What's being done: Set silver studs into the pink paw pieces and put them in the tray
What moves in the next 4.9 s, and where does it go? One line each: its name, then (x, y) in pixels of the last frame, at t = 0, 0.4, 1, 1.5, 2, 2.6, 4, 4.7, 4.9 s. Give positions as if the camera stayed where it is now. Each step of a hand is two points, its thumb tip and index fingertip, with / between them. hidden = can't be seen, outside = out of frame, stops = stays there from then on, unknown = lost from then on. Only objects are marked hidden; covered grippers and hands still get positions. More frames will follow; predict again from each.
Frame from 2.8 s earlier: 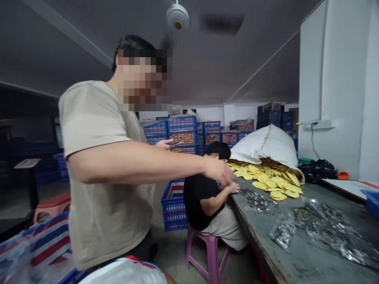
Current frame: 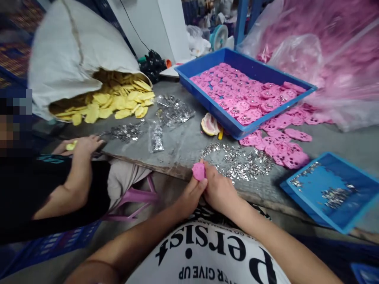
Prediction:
pink plastic paw piece: (199, 171) (196, 171) (198, 161) (208, 162) (209, 156) (204, 154) (206, 158) stops
small silver stud: hidden hidden hidden (232, 156) (219, 163) (215, 163) (213, 163) (214, 161) (214, 160)
left hand: (205, 177)/(209, 169) (200, 166)/(202, 167) (203, 158)/(205, 161) (213, 158)/(213, 161) (218, 164)/(214, 157) (214, 157)/(210, 157) (207, 160)/(210, 146) stops
right hand: (203, 183)/(201, 164) (239, 156)/(240, 155) (239, 156)/(239, 157) (229, 157)/(233, 155) (220, 164)/(219, 160) (214, 158)/(220, 164) (213, 162)/(216, 166) stops

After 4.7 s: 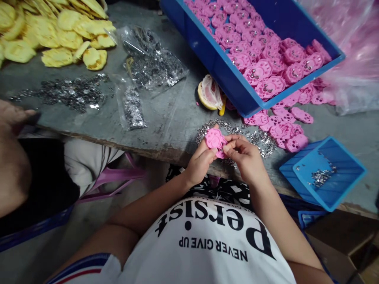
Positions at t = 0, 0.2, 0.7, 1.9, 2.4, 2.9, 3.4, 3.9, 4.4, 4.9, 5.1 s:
pink plastic paw piece: (216, 142) (215, 141) (203, 142) (211, 141) (211, 148) (211, 153) (220, 147) (223, 147) (223, 146) (209, 146) (211, 148)
small silver stud: (222, 147) (223, 146) (208, 147) hidden hidden hidden hidden hidden hidden hidden hidden
small silver stud: hidden hidden hidden (228, 147) (230, 151) (225, 155) (227, 154) (226, 158) (225, 158) hidden hidden
left hand: (219, 147)/(215, 125) (218, 146)/(216, 124) (206, 144)/(208, 131) (230, 149)/(219, 136) (223, 159)/(219, 132) (229, 165)/(216, 142) (224, 159)/(227, 145) (221, 157)/(229, 150) (223, 153)/(230, 146) (219, 152)/(215, 143) (220, 155)/(216, 146)
right hand: (222, 147)/(225, 153) (222, 146)/(225, 152) (231, 137)/(231, 136) (230, 146)/(229, 148) (231, 153)/(234, 156) (226, 153)/(230, 159) (229, 149)/(232, 154) (227, 150)/(231, 158) (228, 150)/(234, 147) (256, 135)/(253, 134) (254, 132)/(251, 132)

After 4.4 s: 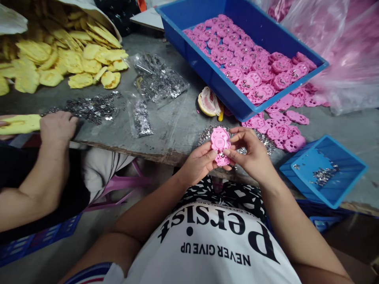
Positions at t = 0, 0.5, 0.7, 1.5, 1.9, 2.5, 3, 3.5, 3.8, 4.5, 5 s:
pink plastic paw piece: (221, 145) (209, 146) (211, 148) (211, 150) (212, 148) (218, 141) (220, 146) (214, 130) (215, 142) (217, 150) (218, 150)
small silver stud: hidden hidden hidden hidden hidden (232, 150) (231, 151) (239, 137) (230, 142) (227, 150) (228, 150)
left hand: (221, 151)/(228, 145) (218, 152)/(214, 144) (219, 154)/(215, 147) (219, 153)/(217, 147) (222, 151)/(218, 144) (237, 146)/(222, 142) (235, 148)/(227, 148) (216, 133)/(218, 122) (229, 157)/(219, 130) (236, 163)/(219, 142) (236, 164)/(220, 142)
right hand: (225, 149)/(231, 146) (254, 137)/(251, 136) (252, 134)/(250, 134) (248, 140)/(246, 138) (246, 138)/(245, 139) (231, 149)/(233, 152) (230, 150)/(232, 155) (240, 138)/(240, 145) (231, 142)/(231, 151) (228, 149)/(230, 159) (228, 149)/(231, 159)

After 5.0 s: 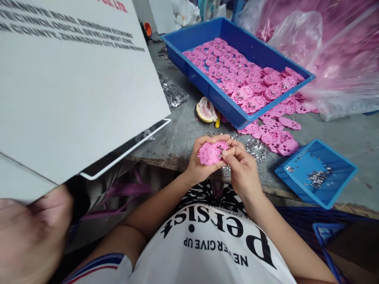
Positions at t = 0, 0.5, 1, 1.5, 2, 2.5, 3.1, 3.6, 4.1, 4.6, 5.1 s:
pink plastic paw piece: (213, 152) (216, 153) (216, 147) (214, 149) (213, 144) (206, 149) (209, 148) (226, 148) (224, 154) (220, 153) (228, 155)
small silver stud: (222, 152) (224, 153) (236, 151) (261, 144) (260, 139) hidden hidden hidden hidden hidden hidden
left hand: (229, 165)/(213, 145) (230, 163)/(217, 145) (230, 158)/(219, 135) (194, 138)/(196, 137) (219, 148)/(215, 140) (212, 147)/(209, 145) (218, 149)/(211, 145) (230, 142)/(230, 143) (240, 160)/(231, 152) (232, 157)/(223, 150) (242, 160)/(233, 152)
right hand: (222, 152)/(225, 161) (224, 152)/(226, 160) (238, 148)/(239, 151) (266, 144)/(269, 143) (261, 143)/(265, 142) (248, 148)/(248, 148) (252, 148)/(250, 148) (243, 154)/(244, 151) (237, 162)/(241, 161) (305, 160)/(298, 159) (304, 165)/(299, 165)

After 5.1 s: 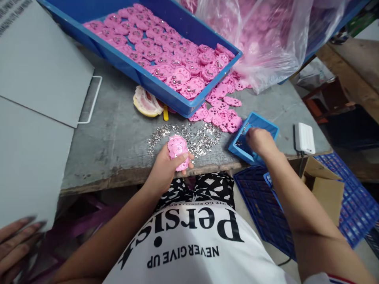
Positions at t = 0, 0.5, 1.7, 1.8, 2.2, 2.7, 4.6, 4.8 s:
pink plastic paw piece: (178, 152) (183, 154) (178, 163) (179, 164) (179, 165) (182, 163) (183, 137) (222, 114)
small silver stud: hidden (200, 156) (192, 162) (192, 163) (192, 164) (192, 163) hidden hidden
left hand: (192, 153)/(184, 147) (204, 155)/(194, 151) (174, 141)/(197, 152) (173, 143)/(198, 157) (175, 146)/(194, 149) (178, 146)/(193, 147) (169, 149)/(179, 131) (171, 156)/(161, 133)
right hand: (248, 137)/(245, 138) (200, 156)/(200, 157) (191, 158)/(197, 165) (190, 158)/(197, 166) (189, 159)/(196, 166) (188, 161)/(195, 164) (184, 152)/(192, 132) (213, 129)/(222, 115)

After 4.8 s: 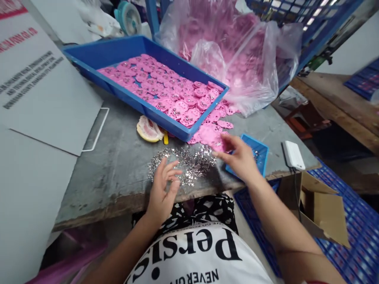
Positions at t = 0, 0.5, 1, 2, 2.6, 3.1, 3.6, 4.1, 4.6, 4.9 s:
pink plastic paw piece: (218, 143) (212, 88) (209, 94) (204, 105) stops
pink plastic paw piece: hidden hidden hidden (179, 177) (169, 186) (176, 182) (176, 181) (177, 182) stops
left hand: (174, 181)/(164, 159) (156, 187)/(148, 173) (157, 188)/(149, 174) (177, 178)/(184, 176) (174, 189)/(174, 179) (189, 188)/(182, 181) (187, 190)/(180, 181) (177, 182)/(183, 172) (178, 187)/(173, 164) (179, 188)/(171, 164)
right hand: (211, 153)/(218, 140) (210, 97)/(221, 100) unknown

